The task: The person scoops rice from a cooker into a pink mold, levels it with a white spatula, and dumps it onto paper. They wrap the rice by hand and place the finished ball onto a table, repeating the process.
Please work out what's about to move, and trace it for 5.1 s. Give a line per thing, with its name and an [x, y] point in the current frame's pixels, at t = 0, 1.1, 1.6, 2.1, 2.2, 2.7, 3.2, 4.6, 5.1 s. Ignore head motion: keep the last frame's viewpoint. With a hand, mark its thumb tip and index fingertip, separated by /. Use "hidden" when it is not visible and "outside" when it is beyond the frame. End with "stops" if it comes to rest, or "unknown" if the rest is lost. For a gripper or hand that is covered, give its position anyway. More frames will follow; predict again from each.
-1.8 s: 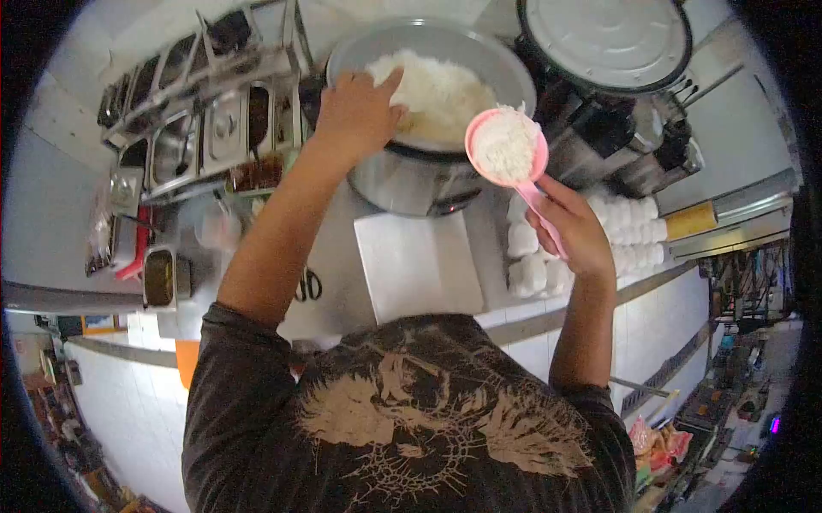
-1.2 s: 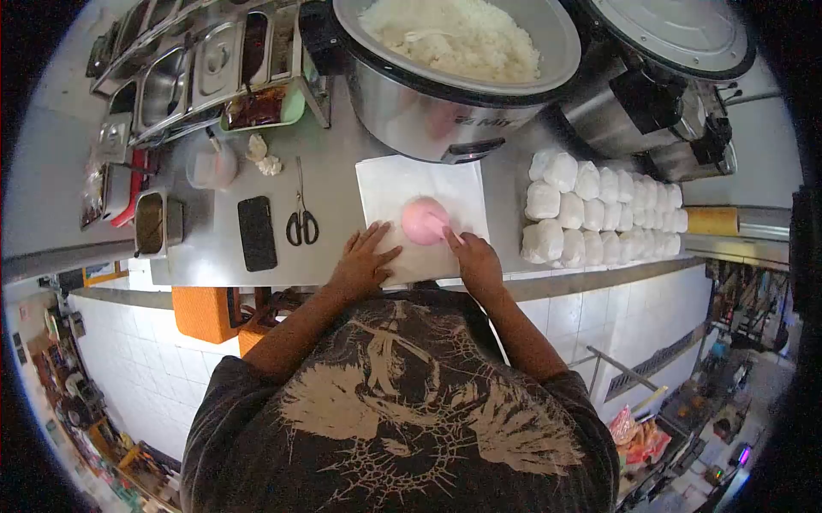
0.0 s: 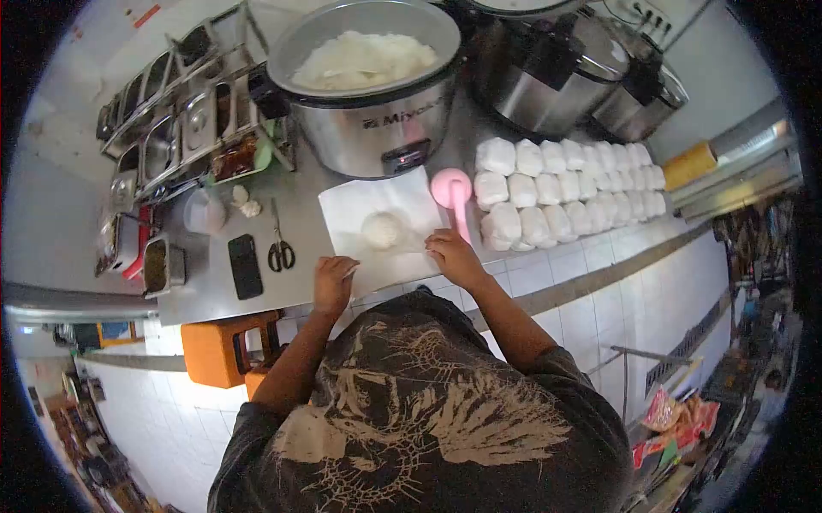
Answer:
white paper wrap for rice ball: [381, 231] [383, 234] [373, 244] [385, 247] [383, 247] [387, 246] [387, 249] [478, 292] [635, 201]
left hand: [354, 275]/[354, 260] [347, 214]/[342, 204] [348, 264]/[357, 247] [378, 287]/[366, 252] [376, 284]/[370, 251] [369, 250]/[364, 248] [369, 272]/[370, 258] [453, 289]/[455, 237] [530, 218]/[526, 215]
right hand: [432, 253]/[429, 249] [393, 267]/[385, 244] [395, 235]/[390, 230] [402, 278]/[407, 240] [403, 279]/[406, 239] [404, 237]/[404, 233] [414, 258]/[409, 248] [485, 302]/[470, 283] [628, 203]/[640, 199]

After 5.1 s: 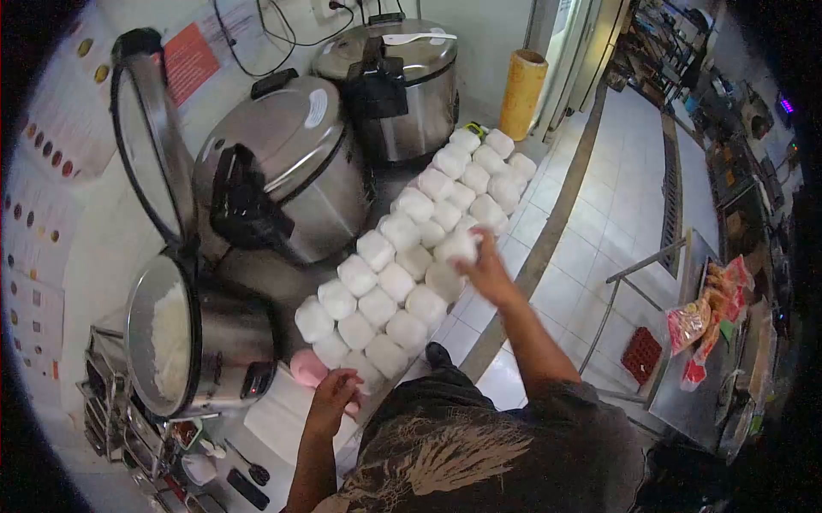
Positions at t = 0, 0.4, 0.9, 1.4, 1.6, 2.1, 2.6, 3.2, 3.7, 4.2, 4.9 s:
pink rice mold with handle: [310, 369] [310, 369] [310, 369] [310, 369] [308, 369] [203, 355] [163, 309] [176, 366] [169, 351] [167, 336] [156, 347]
white rice spatula: hidden hidden hidden hidden [161, 354] [142, 380] [127, 405] [126, 404] [139, 394] [135, 378] [133, 375]
white paper wrap for rice ball: [460, 248] [517, 165] [513, 173] hidden hidden hidden hidden hidden hidden hidden hidden
left hand: [353, 383]/[354, 374] [326, 382]/[329, 381] [324, 379]/[327, 377] [149, 410]/[154, 412] [146, 378]/[142, 372] [153, 356]/[152, 357] [153, 431]/[158, 430] [153, 429]/[157, 428] [157, 423]/[147, 402] [142, 397]/[139, 379] [151, 403]/[145, 384]
right hand: [452, 259]/[467, 233] [514, 165]/[521, 162] [536, 168]/[535, 165] [337, 335]/[324, 323] [317, 403]/[300, 375] [195, 387]/[174, 359] [156, 316]/[159, 309] [162, 378]/[173, 374] [171, 390]/[175, 391] [170, 368]/[174, 375] [161, 378]/[164, 384]

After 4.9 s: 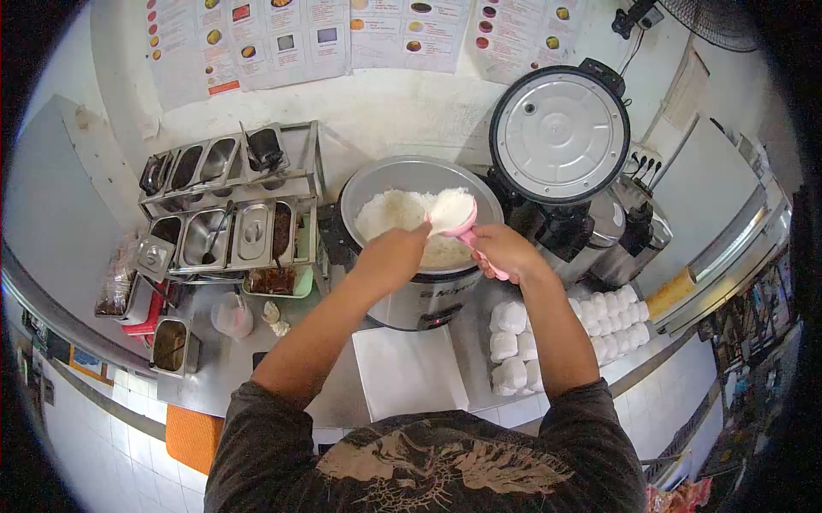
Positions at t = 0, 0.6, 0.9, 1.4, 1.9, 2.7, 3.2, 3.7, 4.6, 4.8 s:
pink rice mold with handle: [459, 221] [458, 222] [471, 227] [425, 353] [414, 375] [469, 336] stops
white rice spatula: [446, 213] [448, 210] [407, 223] hidden hidden hidden hidden hidden hidden hidden
white paper wrap for rice ball: [408, 372] [408, 372] [408, 372] [408, 372] [408, 372] [410, 377] [410, 381] [408, 377] [412, 380] [410, 394]
left hand: [421, 245]/[424, 227] [417, 238]/[419, 221] [392, 224]/[390, 207] [389, 407]/[389, 392] [386, 409]/[388, 403] [385, 410]/[384, 406] [383, 382]/[378, 385] [377, 351]/[374, 338] [375, 375]/[378, 372] [368, 391]/[369, 388]
right hand: [472, 245]/[468, 250] [474, 252]/[470, 259] [485, 251]/[481, 260] [450, 369]/[442, 347] [449, 386]/[431, 374] [446, 405]/[444, 398] [449, 373]/[452, 365] [435, 391]/[435, 372] [455, 361]/[450, 352] [427, 380]/[414, 373]

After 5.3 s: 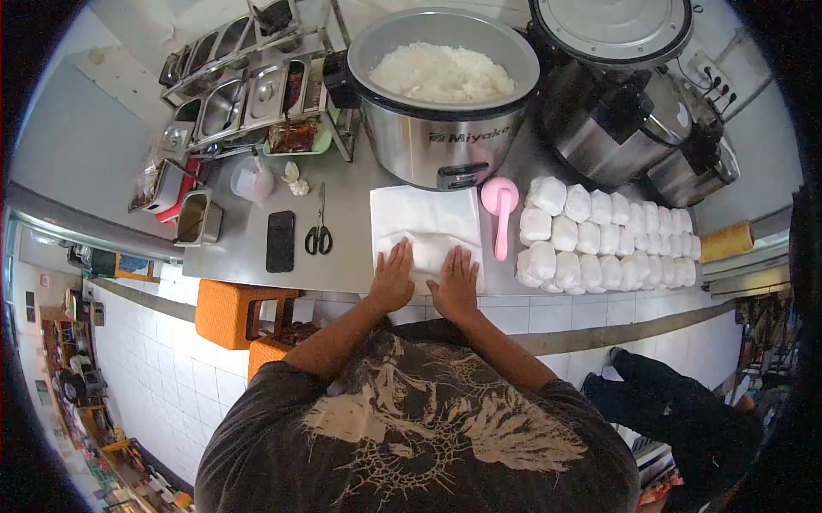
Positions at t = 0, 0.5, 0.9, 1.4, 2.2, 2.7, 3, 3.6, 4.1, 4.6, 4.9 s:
pink rice mold with handle: [501, 204] [501, 204] [501, 204] [501, 204] [501, 204] [501, 204] [501, 204] [501, 204] [501, 204] [510, 202] [568, 125]
white paper wrap for rice ball: [429, 251] [430, 248] [429, 250] [430, 246] [433, 262] [466, 290] [514, 298] [680, 220] hidden hidden hidden
left hand: [408, 282]/[406, 245] [412, 247]/[415, 233] [411, 259]/[411, 252] [409, 250]/[413, 240] [421, 255]/[423, 246] [454, 287]/[465, 261] [512, 305]/[518, 299] [510, 264]/[506, 270] [467, 206]/[465, 216] [393, 97]/[392, 92] [405, 84]/[402, 82]
right hand: [429, 282]/[452, 251] [444, 248]/[450, 239] [445, 265]/[447, 257] [449, 257]/[449, 251] [443, 266]/[449, 258] [480, 298]/[473, 276] [540, 305]/[537, 277] [688, 212]/[689, 218] [667, 197]/[664, 190] [498, 229]/[503, 218] [575, 169]/[578, 143]

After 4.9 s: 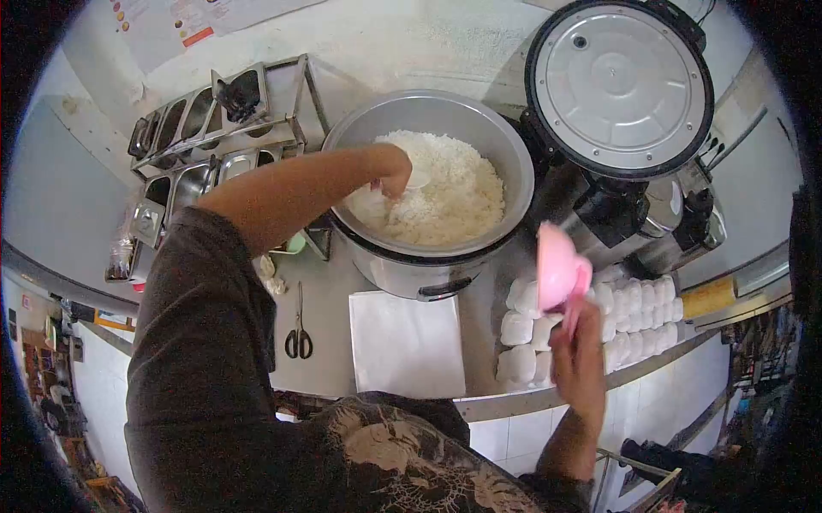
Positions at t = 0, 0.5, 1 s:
pink rice mold with handle: [561, 271] [429, 195] hidden
white rice spatula: [414, 180] [335, 187] [360, 199]
left hand: [383, 191]/[380, 185] [308, 231]/[303, 228] [347, 254]/[340, 237]
right hand: [562, 333]/[570, 304] [460, 195]/[462, 191] [406, 220]/[409, 216]

